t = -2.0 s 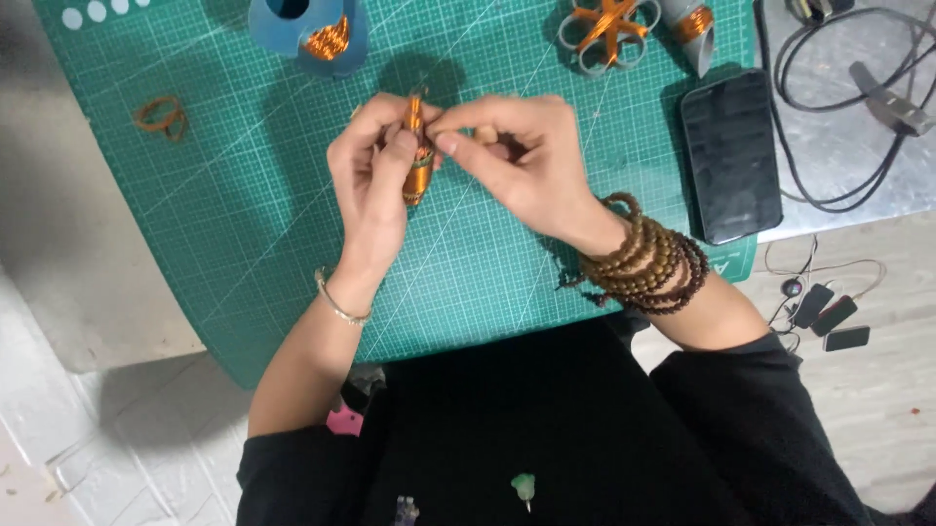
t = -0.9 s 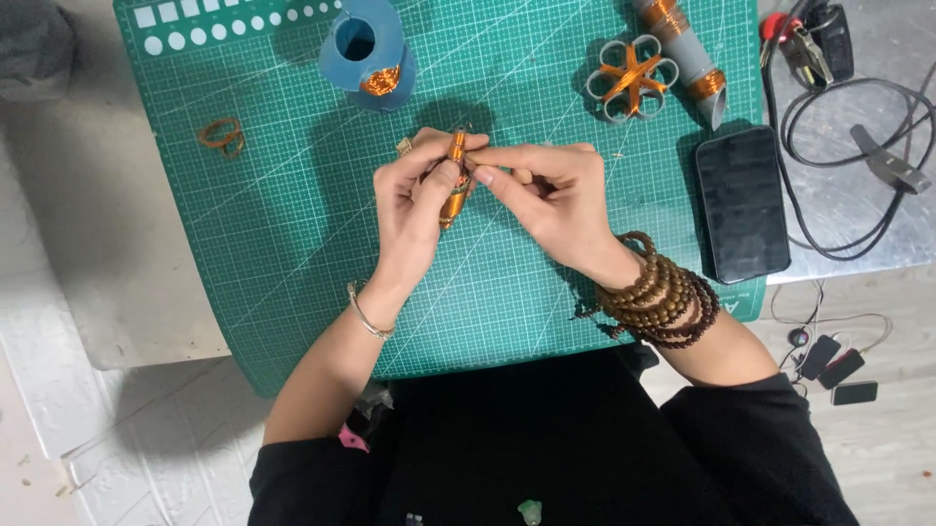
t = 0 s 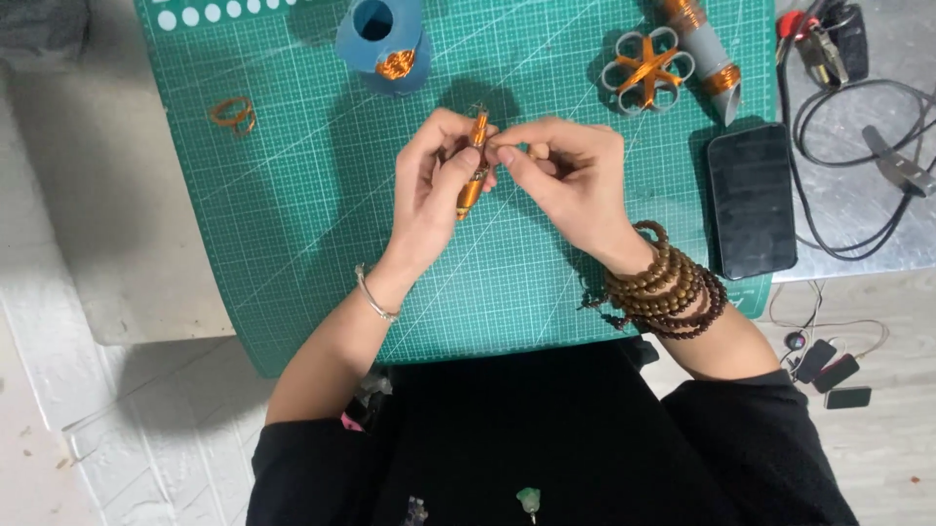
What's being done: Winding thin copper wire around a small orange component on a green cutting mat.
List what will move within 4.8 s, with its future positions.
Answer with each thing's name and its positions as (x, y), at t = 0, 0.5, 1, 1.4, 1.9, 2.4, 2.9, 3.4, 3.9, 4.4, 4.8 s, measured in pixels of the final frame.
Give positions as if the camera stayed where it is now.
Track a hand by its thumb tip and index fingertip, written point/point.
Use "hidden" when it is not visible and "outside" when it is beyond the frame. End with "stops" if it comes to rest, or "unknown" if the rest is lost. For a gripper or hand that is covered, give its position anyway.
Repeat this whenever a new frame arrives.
copper-wound orange component: (475, 165) (475, 166) (480, 150) (473, 168) (470, 170) (477, 167) (480, 154) (482, 170) (474, 146) stops
left hand: (477, 149)/(493, 141) (479, 146)/(508, 130) (486, 154)/(493, 144) (471, 146)/(495, 154) (466, 149)/(487, 161) (469, 147)/(500, 160) (492, 151)/(502, 149) (483, 152)/(509, 157) (492, 148)/(497, 148) (481, 146)/(504, 151) (489, 148)/(482, 152)

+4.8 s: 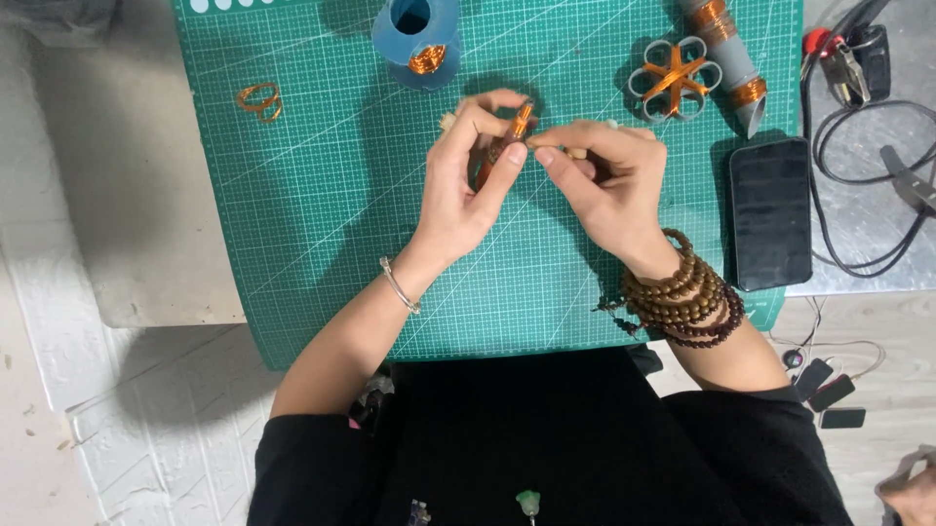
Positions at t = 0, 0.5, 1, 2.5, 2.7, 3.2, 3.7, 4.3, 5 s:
copper-wound orange component: (506, 143) (513, 148) (503, 152) (503, 160) (507, 156) (506, 172) (500, 171) (457, 166) (345, 190)
thin copper wire strand: (532, 145) (529, 143) (529, 147) (522, 150) (526, 147) (531, 159) (536, 150) (535, 131) (536, 80)
left hand: (522, 145)/(513, 149) (506, 141)/(533, 154) (518, 151)/(520, 151) (493, 135)/(512, 136) (503, 137)/(515, 136) (525, 168)/(515, 159) (522, 167)/(510, 154) (470, 166)/(471, 145) (370, 180)/(377, 160)
right hand: (538, 150)/(533, 146) (539, 148)/(526, 143) (537, 150)/(525, 147) (528, 158)/(520, 149) (530, 157)/(525, 145) (538, 153)/(538, 157) (556, 146)/(554, 148) (604, 103)/(608, 120) (718, 53)/(709, 83)

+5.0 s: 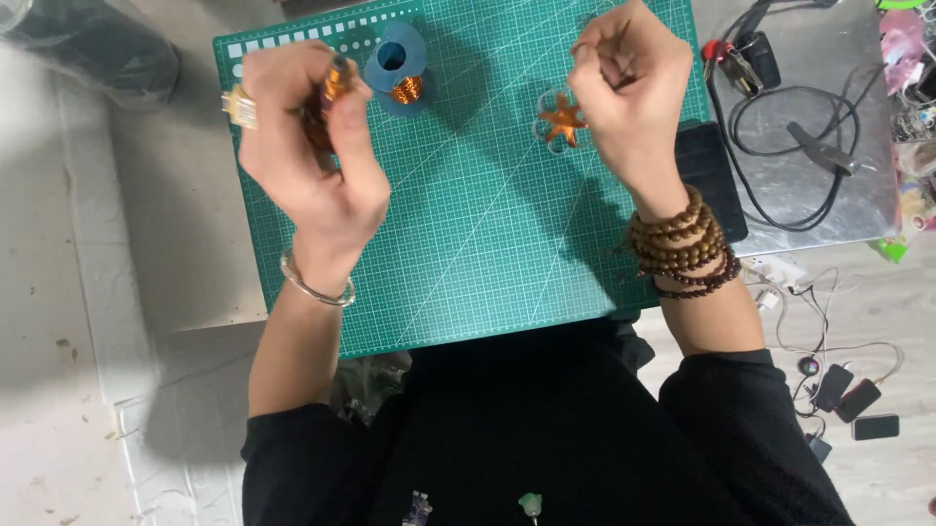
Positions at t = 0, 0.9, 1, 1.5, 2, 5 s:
copper-wound orange component: (328, 102) (242, 123) (240, 119) (231, 127) (291, 145) (69, 260)
thin copper wire strand: (468, 76) (362, 90) (359, 90) (334, 104) (373, 107) hidden
left hand: (338, 87)/(347, 92) (251, 115)/(258, 104) (244, 116)/(256, 99) (241, 123)/(253, 112) (299, 139)/(306, 133) (18, 252)/(83, 229)
right hand: (585, 44)/(583, 63) (567, 86)/(578, 97) (572, 95)/(577, 103) (489, 129)/(473, 74) (427, 124)/(435, 129) unknown

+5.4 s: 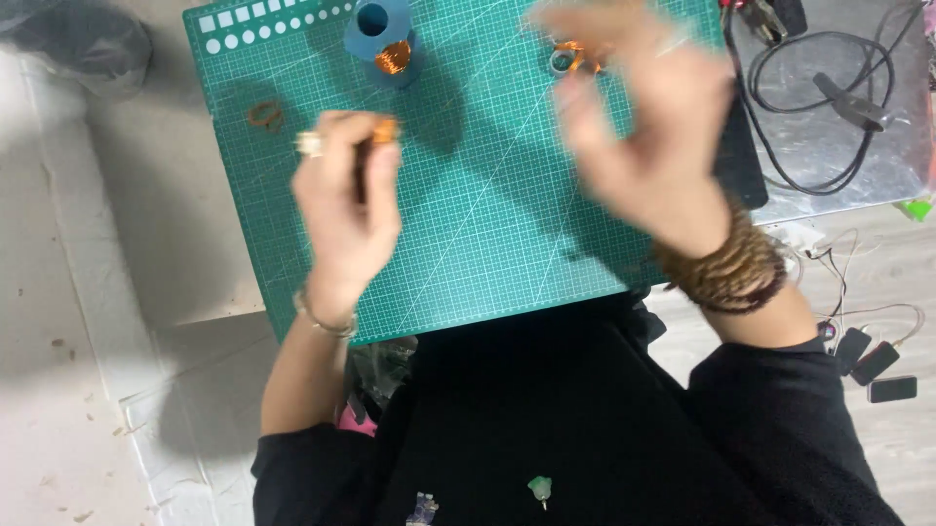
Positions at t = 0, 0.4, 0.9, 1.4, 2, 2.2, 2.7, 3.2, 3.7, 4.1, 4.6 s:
copper-wound orange component: (376, 142) (436, 108) (456, 120) (458, 120) (459, 123) (458, 124) (454, 127) (459, 122) (459, 118) (464, 123) (457, 114)
left hand: (381, 141)/(386, 137) (450, 103)/(455, 105) (448, 85)/(475, 74) (451, 91)/(474, 76) (455, 97)/(471, 68) (453, 96)/(476, 78) (451, 101)/(475, 86) (461, 99)/(469, 69) (465, 106)/(459, 65) (464, 108)/(466, 68) (472, 109)/(469, 64)
right hand: (520, 109)/(498, 64) (471, 107)/(467, 111) (475, 86)/(466, 90) (477, 85)/(465, 88) (473, 90)/(464, 93) (473, 93)/(463, 93) (471, 101)/(460, 97) (478, 94)/(467, 92) stops

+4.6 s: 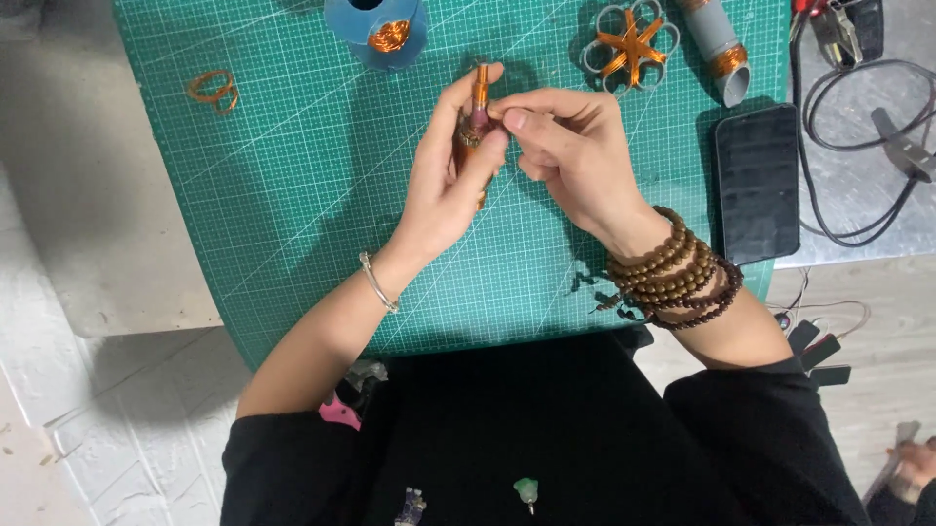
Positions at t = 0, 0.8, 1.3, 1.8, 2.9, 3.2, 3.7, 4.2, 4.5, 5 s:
copper-wound orange component: (474, 134) (489, 142) (475, 143) (481, 146) (485, 161) (503, 176) (508, 190) (507, 188) (492, 180) (465, 160)
thin copper wire strand: (494, 111) (501, 111) (494, 121) (494, 119) (502, 138) (512, 138) (510, 150) stops
left hand: (495, 133)/(495, 71) (495, 137)/(487, 73) (513, 144)/(486, 77) (510, 139)/(485, 63) (503, 166)/(493, 149) (511, 180)/(497, 170) (516, 190)/(503, 167) (515, 191)/(501, 175) (507, 180)/(491, 169) (489, 158)/(477, 149)
right hand: (510, 119)/(495, 111) (518, 116)/(500, 110) (510, 123)/(493, 118) (513, 122)/(492, 115) (506, 141)/(501, 129) (510, 137)/(512, 141) (506, 147)/(509, 147) (505, 144)/(507, 144) (510, 132)/(514, 138) (508, 140)/(500, 140)

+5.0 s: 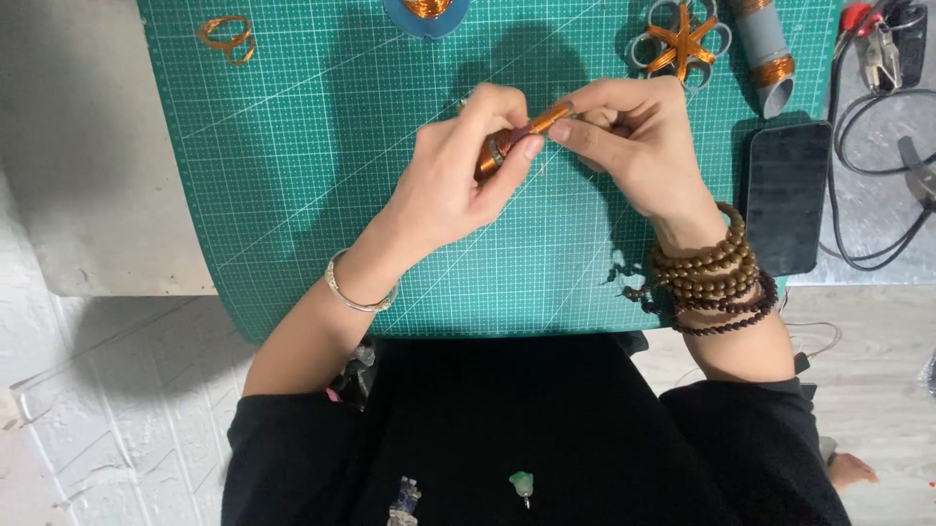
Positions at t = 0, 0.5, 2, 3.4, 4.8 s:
left hand: (535, 142)/(523, 131) (522, 115)/(520, 114) (513, 120)/(519, 138) (510, 118)/(517, 133) (524, 120)/(552, 98)

